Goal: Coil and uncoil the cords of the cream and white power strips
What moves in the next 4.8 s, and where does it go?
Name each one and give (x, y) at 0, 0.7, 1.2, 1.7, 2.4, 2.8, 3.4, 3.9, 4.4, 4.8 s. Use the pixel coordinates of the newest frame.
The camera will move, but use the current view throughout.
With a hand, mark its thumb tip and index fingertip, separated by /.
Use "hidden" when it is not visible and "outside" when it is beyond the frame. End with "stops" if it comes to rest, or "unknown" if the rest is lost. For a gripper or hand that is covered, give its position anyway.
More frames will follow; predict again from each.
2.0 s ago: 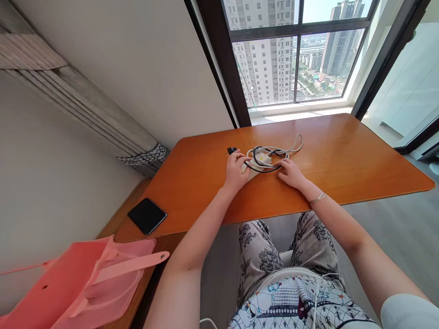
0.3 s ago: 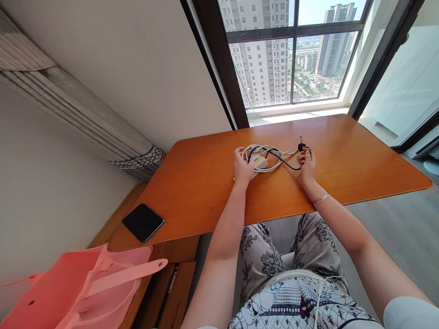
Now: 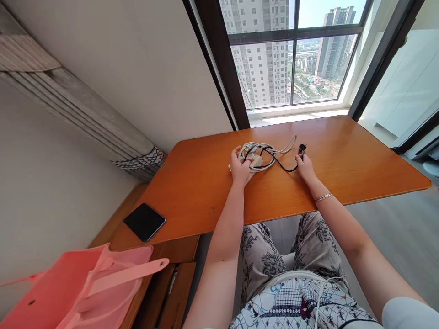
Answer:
cream power strip with black cord: (255, 163) (257, 166) (256, 165) (255, 164) (260, 166) (258, 169) (258, 169) (257, 167) (263, 168) (263, 165)
left hand: (250, 160)/(241, 147) (257, 156)/(251, 155) (247, 152)/(245, 155) (242, 151)/(241, 153) (260, 164)/(259, 156) (262, 170)/(262, 162) (256, 167)/(256, 163) stops
right hand: (296, 153)/(295, 158) (275, 160)/(281, 143) (281, 167)/(284, 155) (280, 156)/(282, 157) (274, 160)/(284, 147) (274, 162)/(279, 161) (281, 150)/(280, 156) (278, 151)/(280, 150) (284, 145)/(281, 143) (291, 144)/(288, 139)

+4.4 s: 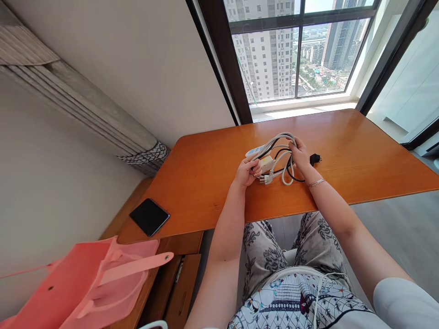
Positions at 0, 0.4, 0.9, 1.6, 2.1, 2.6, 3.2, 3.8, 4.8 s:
cream power strip with black cord: (265, 164) (265, 162) (267, 164) (261, 166) (259, 164) (256, 164) stops
left hand: (261, 160)/(258, 159) (259, 161)/(258, 158) (261, 161)/(262, 159) (297, 184)/(305, 185) (278, 166)/(278, 167) (266, 164)/(266, 164) (292, 188)/(287, 179) (293, 188)/(288, 185) (277, 171)/(276, 173)
right hand: (287, 141)/(284, 139) (295, 141)/(291, 135) (293, 142)/(289, 140) (292, 140)/(289, 140) (285, 146)/(283, 144) (283, 146)/(283, 145) (285, 145)/(284, 145) (285, 146)/(284, 145) (282, 148)/(281, 147)

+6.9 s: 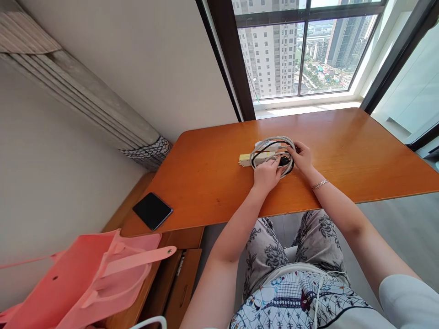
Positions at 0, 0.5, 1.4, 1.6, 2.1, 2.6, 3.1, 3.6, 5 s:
cream power strip with black cord: (258, 159) (257, 159) (259, 158) (260, 156) (261, 152) (262, 152) (263, 151) (265, 151) (261, 155)
white power strip with white cord: (266, 145) (269, 146) (270, 147) (272, 148) (274, 149) (274, 147) (281, 147) stops
left hand: (282, 167)/(280, 156) (285, 167)/(286, 160) (284, 171)/(287, 161) (284, 168)/(286, 160) (274, 164)/(272, 165) (258, 158)/(260, 149) (272, 161)/(269, 151) (277, 169)/(274, 156) (282, 169)/(283, 169)
right hand: (285, 146)/(285, 146) (283, 148)/(283, 144) (287, 141)/(285, 140) (291, 140)/(288, 138) (296, 140)/(295, 136) (313, 131)/(315, 135) (323, 134)/(323, 134) (309, 138)/(314, 134) (289, 148)/(285, 142)

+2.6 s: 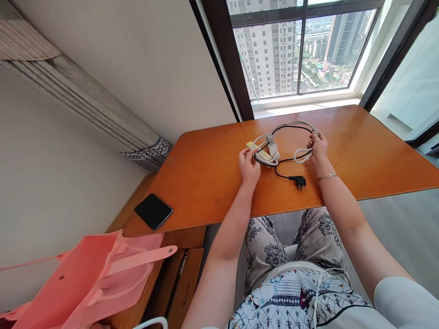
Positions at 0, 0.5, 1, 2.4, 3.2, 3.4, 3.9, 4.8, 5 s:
white power strip with white cord: (272, 146) (279, 147) (281, 146) (279, 145) (281, 147) (281, 146) (281, 147) (277, 146) (277, 146)
left hand: (256, 158)/(258, 149) (270, 161)/(266, 151) (275, 169)/(272, 156) (280, 168)/(281, 168) (264, 159)/(268, 160) (265, 160)/(269, 161) (266, 160)/(270, 161) stops
right hand: (310, 129)/(312, 134) (320, 133)/(321, 132) (307, 137)/(312, 133) (285, 147)/(282, 142) (311, 148)/(313, 147) (308, 150)/(314, 149) (312, 149)/(318, 149) (315, 129)/(316, 120) (330, 128)/(331, 114)

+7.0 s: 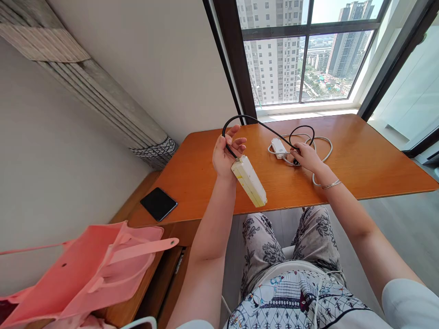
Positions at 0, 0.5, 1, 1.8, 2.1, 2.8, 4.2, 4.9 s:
cream power strip with black cord: (249, 181) (263, 168) (261, 165) (270, 172) (254, 164) (191, 135) (260, 174) (224, 155)
left hand: (217, 128)/(228, 142) (235, 130)/(239, 141) (239, 133)/(241, 139) (277, 175)/(275, 166) (252, 161)/(256, 154) (175, 129)/(185, 124) (250, 169)/(268, 160) (204, 145)/(220, 135)
right hand: (291, 151)/(289, 150) (275, 167)/(275, 164) (276, 166)/(273, 157) (271, 169)/(271, 160) (284, 153)/(281, 151) (286, 173)/(286, 172) (285, 159)/(283, 156) (294, 183)/(294, 182)

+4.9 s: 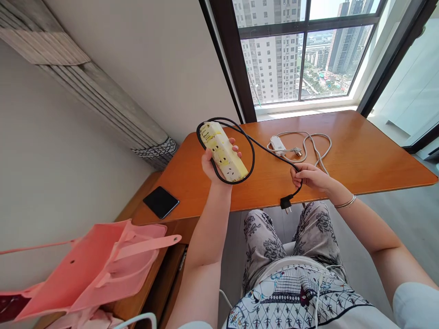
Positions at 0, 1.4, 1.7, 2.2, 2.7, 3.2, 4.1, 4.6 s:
cream power strip with black cord: (223, 153) (273, 187) (264, 179) (238, 151) (240, 152) (276, 191) (275, 172) (270, 170)
left hand: (203, 142)/(219, 133) (267, 182)/(283, 176) (254, 169)/(276, 170) (237, 149)/(235, 137) (243, 153)/(234, 134) (272, 179)/(290, 178) (274, 162)/(285, 167) (267, 153)/(276, 164)
right hand: (293, 179)/(293, 178) (285, 151)/(285, 162) (288, 157)/(282, 167) (273, 201)/(269, 192) (290, 203)/(281, 192) (275, 175)/(277, 167) (278, 149)/(279, 150) (275, 150)/(275, 150)

